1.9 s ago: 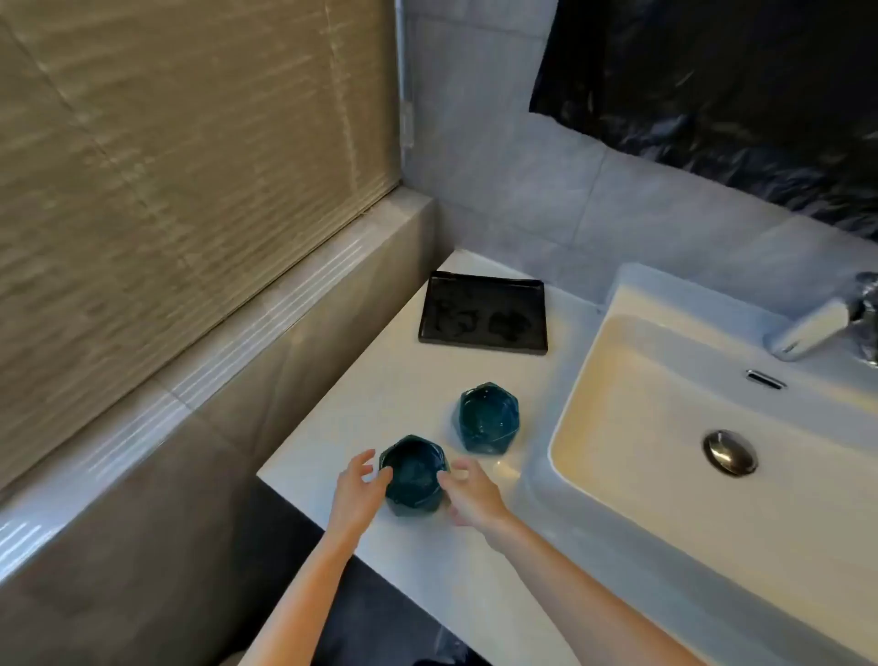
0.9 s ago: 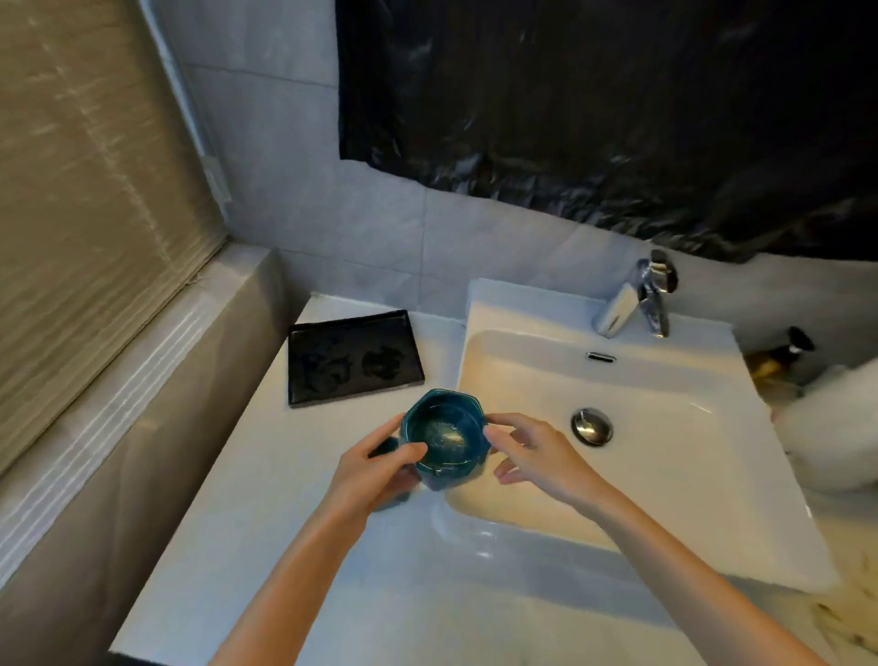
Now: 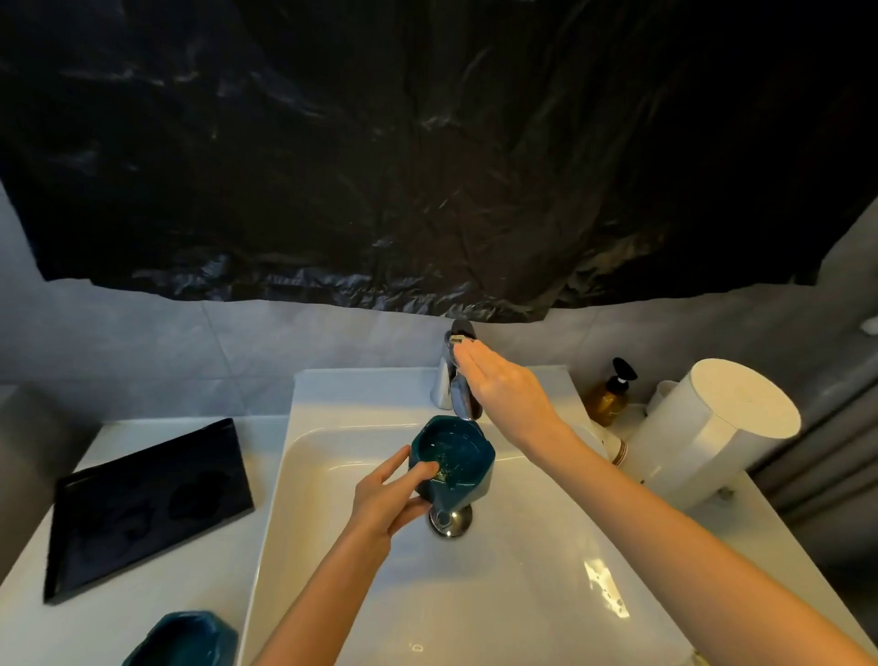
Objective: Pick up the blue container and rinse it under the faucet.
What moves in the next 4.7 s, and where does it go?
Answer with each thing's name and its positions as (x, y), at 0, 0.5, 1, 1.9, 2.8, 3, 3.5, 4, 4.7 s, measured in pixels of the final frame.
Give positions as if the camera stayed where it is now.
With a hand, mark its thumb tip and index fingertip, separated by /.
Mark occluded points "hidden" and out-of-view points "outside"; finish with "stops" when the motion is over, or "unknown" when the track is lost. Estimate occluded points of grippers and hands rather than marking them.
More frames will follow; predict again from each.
left hand: (436, 465)/(416, 444) (447, 472)/(435, 456) (454, 465)/(449, 444) (442, 468)/(436, 447) (437, 449)/(438, 439) (436, 451)/(436, 448) (432, 452)/(427, 431) (435, 449)/(427, 425) (434, 438)/(428, 413)
right hand: (479, 415)/(468, 361) (466, 371)/(463, 334) (490, 438)/(473, 432) (477, 445)/(467, 429) (457, 482)/(436, 441) (442, 491)/(431, 465) (451, 497)/(431, 482) (454, 492)/(438, 480) (472, 490)/(465, 490)

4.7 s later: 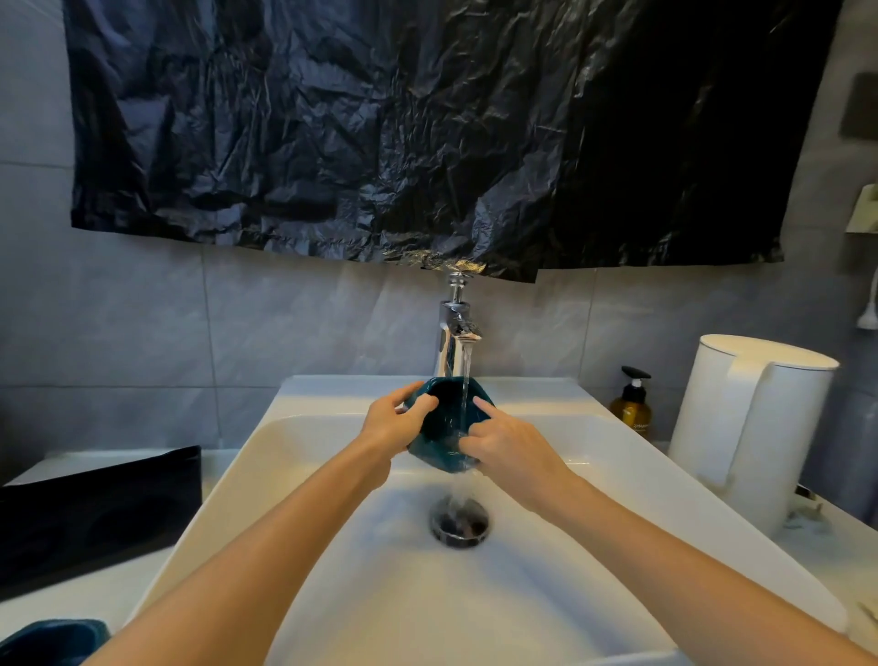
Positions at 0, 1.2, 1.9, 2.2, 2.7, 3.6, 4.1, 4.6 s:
teal faceted ceramic container: (449, 423) (446, 417) (438, 415) (437, 416) (432, 416) (444, 428) (447, 438) (442, 433)
left hand: (433, 397)/(426, 381) (427, 393)/(421, 369) (422, 403)/(427, 394) (419, 396)/(424, 388) (428, 389)/(417, 373) (437, 395)/(436, 401) (446, 402)/(440, 412) (438, 395)/(432, 400)
right hand: (485, 480)/(475, 470) (423, 457)/(426, 447) (445, 474)/(443, 457) (450, 476)/(454, 466) (487, 490)/(467, 473) (428, 473)/(431, 420) (436, 484)/(419, 432) (450, 474)/(430, 470)

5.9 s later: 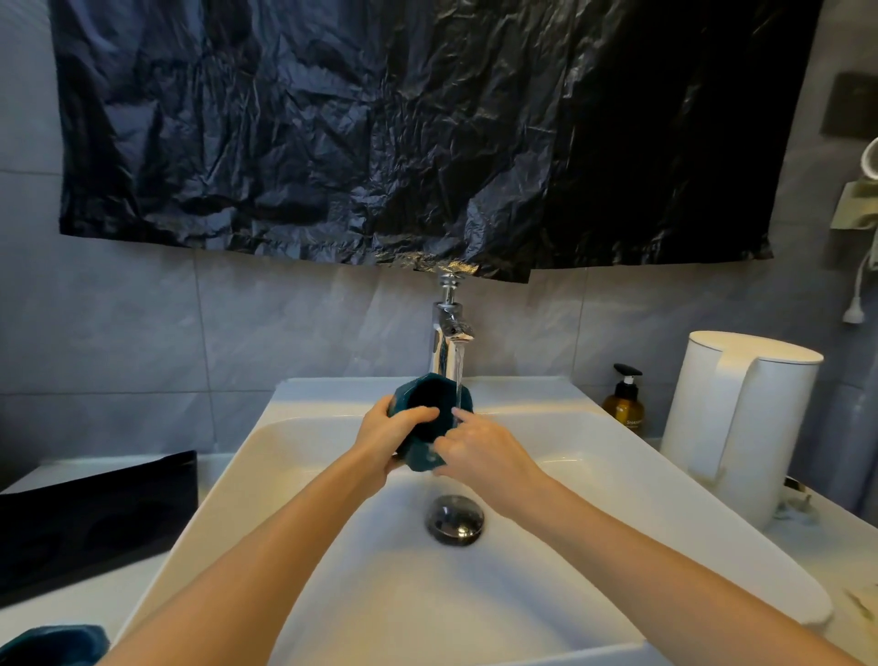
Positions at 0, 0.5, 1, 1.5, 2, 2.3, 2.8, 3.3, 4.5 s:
teal faceted ceramic container: (429, 420) (427, 427) (451, 435) (450, 436) (445, 431) (438, 429) (431, 431) (433, 432) (425, 428)
left hand: (434, 406)/(421, 398) (408, 412)/(414, 406) (443, 404)/(445, 411) (442, 403)/(445, 410) (439, 396)/(439, 401) (434, 393)/(431, 394) (430, 392)/(421, 384) (434, 392)/(426, 384) (411, 404)/(408, 382)
right hand: (448, 483)/(455, 467) (434, 470)/(421, 468) (432, 478)/(427, 425) (432, 482)/(421, 430) (439, 478)/(445, 421) (442, 474)/(438, 415) (461, 471)/(445, 460) (433, 482)/(427, 475) (445, 493)/(442, 479)

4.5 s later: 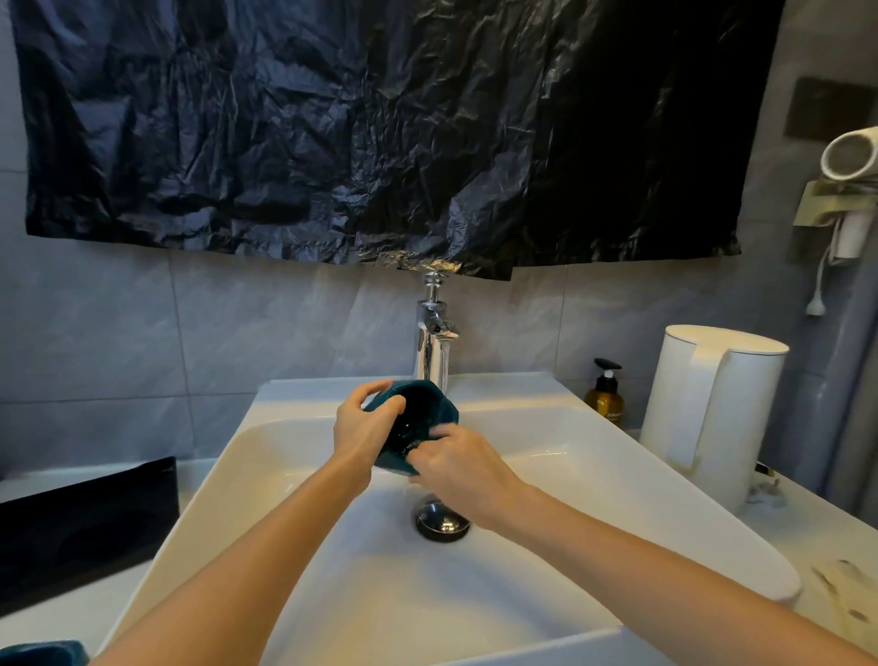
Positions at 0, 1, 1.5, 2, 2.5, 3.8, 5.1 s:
teal faceted ceramic container: (412, 426) (419, 445) (426, 440) (421, 431) (452, 423) stops
left hand: (397, 402)/(394, 381) (422, 411)/(423, 413) (423, 408)/(428, 413) (415, 397)/(415, 390) (441, 443)/(439, 398) (423, 400)/(423, 391) (415, 421)/(425, 396)
right hand: (432, 490)/(429, 476) (424, 493)/(414, 433) (421, 483)/(398, 452) (448, 414)/(443, 417) (483, 399)/(482, 382) (464, 400)/(475, 388) (469, 421)/(474, 413)

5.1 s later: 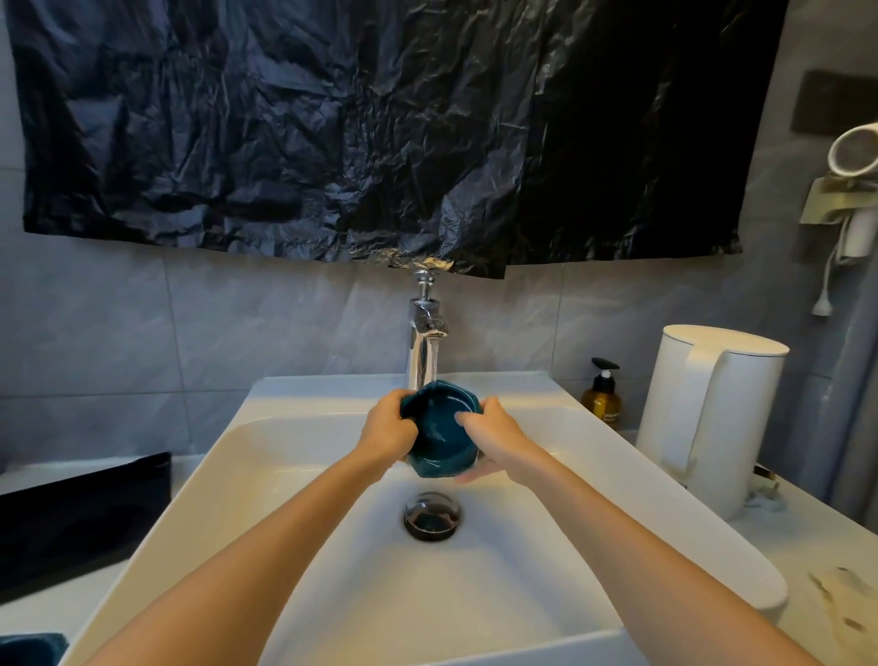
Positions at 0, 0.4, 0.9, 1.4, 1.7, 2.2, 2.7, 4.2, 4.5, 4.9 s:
teal faceted ceramic container: (440, 428) (449, 407) (455, 423) (407, 437) (405, 423) (410, 413) (416, 405) (439, 432) (448, 417) (452, 417)
left hand: (404, 420)/(416, 395) (427, 421)/(423, 397) (438, 436)/(447, 403) (398, 412)/(401, 411) (388, 399)/(399, 374) (388, 392)/(401, 365) (407, 390)/(400, 382) (424, 389)/(444, 420) (431, 367)/(446, 365) (436, 362)/(462, 364)
right hand: (459, 420)/(465, 412) (464, 403)/(477, 400) (479, 412)/(481, 409) (462, 437)/(434, 426) (441, 470)/(397, 448) (428, 448)/(412, 433) (407, 456)/(426, 436) (422, 424)/(433, 438) (443, 381)/(434, 391) (438, 388)/(429, 397)

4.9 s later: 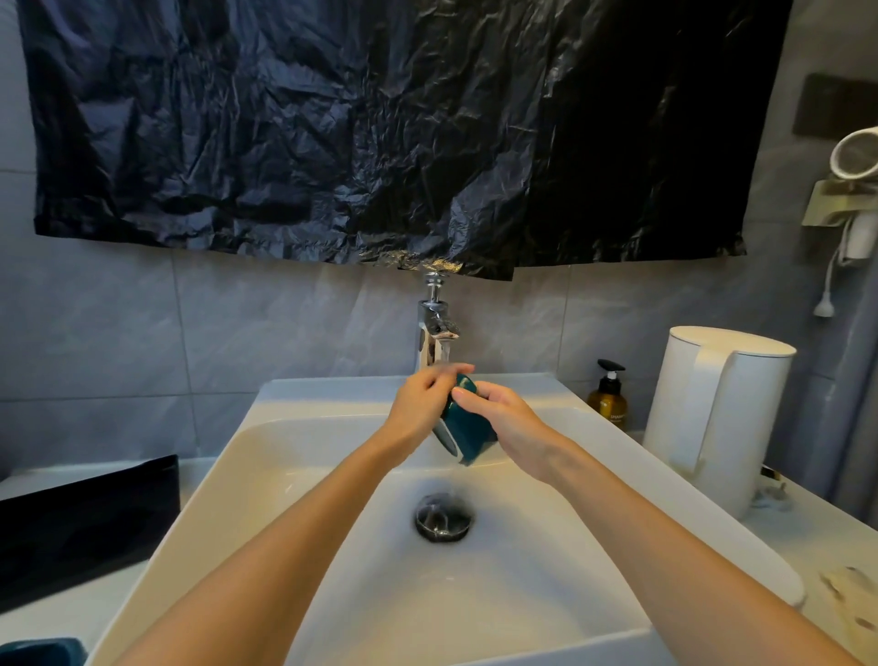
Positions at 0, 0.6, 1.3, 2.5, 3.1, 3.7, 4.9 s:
teal faceted ceramic container: (464, 419) (452, 421) (451, 422) (458, 408) (449, 409) (458, 412) (463, 410)
left hand: (447, 363)/(473, 365) (443, 369)/(461, 373) (453, 374)/(443, 374) (447, 369)/(474, 395) (445, 367)/(443, 359) (442, 359)/(458, 352) (453, 370)/(452, 356)
right hand: (450, 389)/(440, 399) (449, 393)/(435, 401) (484, 378)/(465, 399) (486, 358)/(468, 382) (467, 373)/(460, 391) (474, 370)/(464, 392) (480, 374)/(475, 390)

